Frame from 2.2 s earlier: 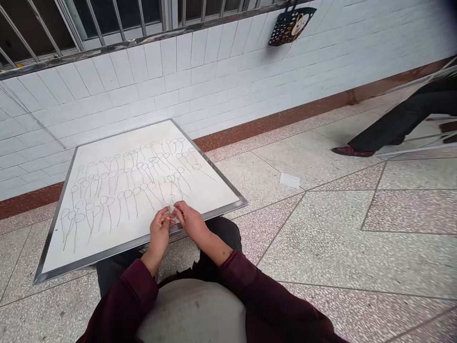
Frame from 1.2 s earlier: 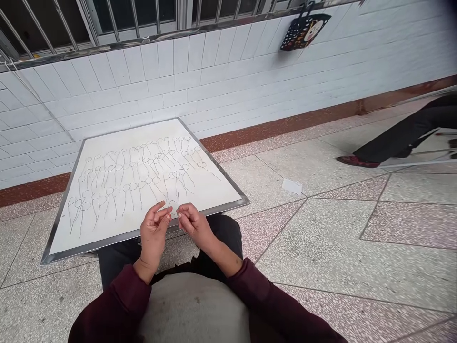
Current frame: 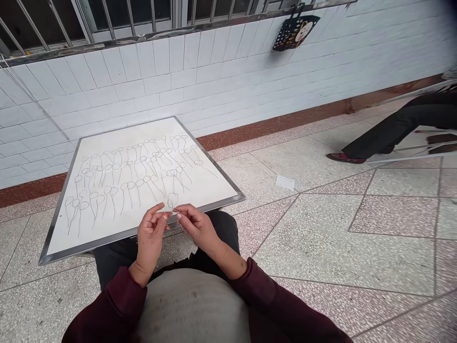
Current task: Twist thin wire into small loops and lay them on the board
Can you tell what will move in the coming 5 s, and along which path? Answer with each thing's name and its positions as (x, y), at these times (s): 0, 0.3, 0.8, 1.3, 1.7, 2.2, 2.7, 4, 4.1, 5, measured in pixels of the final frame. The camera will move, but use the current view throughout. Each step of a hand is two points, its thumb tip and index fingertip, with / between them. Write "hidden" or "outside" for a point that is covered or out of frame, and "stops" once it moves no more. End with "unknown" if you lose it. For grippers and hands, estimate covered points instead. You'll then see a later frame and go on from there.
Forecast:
long thin wire loop: (171, 204) (171, 204) (173, 203) (166, 205) (173, 208) (174, 221) (177, 236) (188, 251) (189, 251) (171, 225)
left hand: (167, 214)/(164, 205) (167, 215)/(166, 206) (171, 217)/(174, 210) (164, 215)/(171, 210) (169, 216)/(177, 217) (166, 217)/(172, 211) (164, 217)/(171, 212) (171, 232)/(178, 218) (171, 231)/(179, 218) (154, 218)/(159, 210)
right hand: (178, 215)/(173, 212) (176, 219)/(174, 211) (174, 220)/(174, 219) (175, 220)/(170, 213) (180, 208)/(175, 207) (178, 212)/(174, 214) (174, 215)/(175, 221) (183, 232)/(180, 238) (184, 233)/(181, 239) (205, 188)/(207, 192)

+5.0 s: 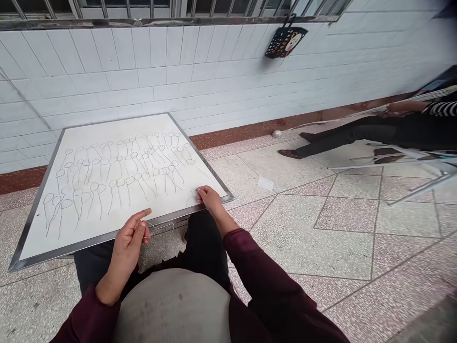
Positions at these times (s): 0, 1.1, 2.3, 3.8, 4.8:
long thin wire loop: (163, 227) (157, 231) (156, 235) (158, 226) (132, 216)
left hand: (146, 219)/(150, 210) (151, 229)/(156, 220) (153, 236)/(153, 219) (157, 230)/(150, 212) (130, 220)/(116, 204)
right hand: (196, 187)/(197, 191) (160, 224)/(162, 228) (159, 232)/(158, 232) (162, 230)/(159, 229) (157, 239)/(159, 243)

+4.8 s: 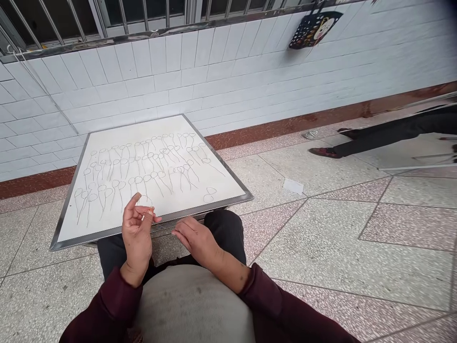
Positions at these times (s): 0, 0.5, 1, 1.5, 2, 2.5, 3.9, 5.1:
long thin wire loop: (151, 207) (154, 205) (160, 204) (160, 207) (163, 208) (165, 211) (169, 217) (169, 220)
left hand: (150, 209)/(138, 195) (155, 207)/(145, 194) (161, 204)/(150, 194) (161, 207)/(150, 195) (166, 210)/(154, 197) (169, 212)/(159, 197) (171, 215)/(162, 197) (172, 216)/(163, 202)
right hand: (174, 230)/(176, 234) (171, 229)/(168, 231) (168, 223)/(163, 214) (166, 223)/(164, 218) (167, 219)/(168, 217) (172, 224)/(167, 223) (179, 228)/(172, 232) (173, 225)/(170, 229)

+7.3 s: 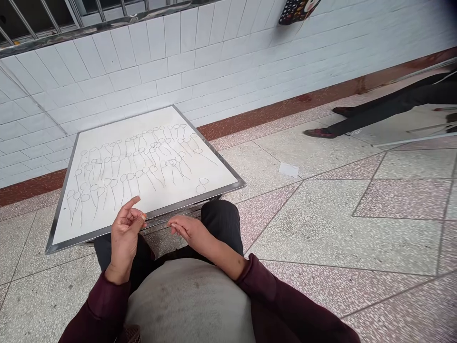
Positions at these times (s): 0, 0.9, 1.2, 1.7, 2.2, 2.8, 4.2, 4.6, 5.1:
long thin wire loop: (154, 222) (147, 214) (149, 213) (151, 210) (157, 204) (163, 213) (168, 217) (167, 221) (166, 221)
left hand: (146, 213)/(139, 198) (136, 203)/(129, 188) (140, 205)/(135, 190) (150, 209)/(142, 191) (150, 210)/(145, 194) (161, 218)/(153, 202) (164, 220)/(155, 205) stops
right hand: (173, 224)/(168, 227) (168, 219)/(160, 217) (173, 223)/(164, 220) (163, 225)/(163, 215) (159, 219)/(162, 222) (167, 211)/(166, 207) (172, 210)/(167, 211) (171, 213)/(163, 211) (171, 212)/(162, 209)

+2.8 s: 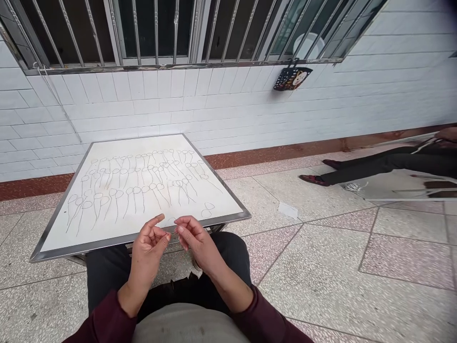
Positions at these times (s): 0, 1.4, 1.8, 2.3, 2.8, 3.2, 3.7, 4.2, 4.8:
long thin wire loop: (172, 229) (179, 233) (177, 238) (176, 237) (175, 238) (174, 235) (160, 224) (170, 218) (213, 185)
left hand: (171, 233)/(163, 216) (173, 237)/(165, 219) (173, 240)/(165, 224) (173, 240)/(163, 223) (173, 242)/(166, 226) (168, 239)/(161, 223) (156, 226)/(148, 216) (164, 225)/(155, 213) (164, 233)/(158, 225)
right hand: (178, 227)/(174, 224) (181, 227)/(176, 228) (181, 230)/(171, 227) (181, 229)/(171, 225) (179, 227)/(172, 226) (177, 227)/(173, 228) (164, 246)/(162, 246) (177, 232)/(174, 234) (219, 193)/(216, 194)

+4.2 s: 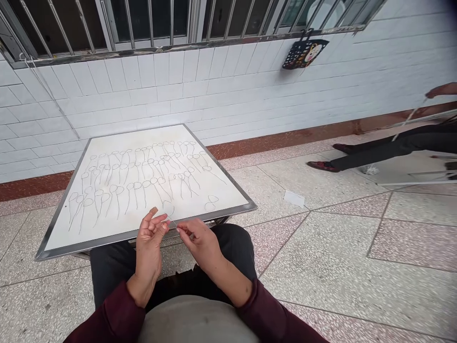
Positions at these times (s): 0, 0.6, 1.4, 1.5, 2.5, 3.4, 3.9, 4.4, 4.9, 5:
long thin wire loop: (170, 215) (214, 178) (209, 180) stops
short curled thin wire: (211, 202) (211, 202) (211, 202) (211, 202) (190, 210) (183, 222) (177, 224) stops
left hand: (164, 223)/(155, 210) (165, 230)/(159, 222) (170, 230)/(163, 222) (171, 231)/(163, 222) (188, 218)/(180, 201) (176, 225)/(171, 211) (171, 227)/(161, 211) (172, 227)/(162, 211) (170, 225)/(160, 211) (170, 225)/(160, 211)
right hand: (178, 229)/(175, 231) (221, 185)/(219, 187) (214, 189)/(214, 190) (215, 196)/(214, 196) (193, 202)/(194, 204) (190, 211)/(188, 210) (184, 217)/(181, 211) (182, 219)/(180, 217) (177, 223)/(178, 219) (177, 225)/(177, 219)

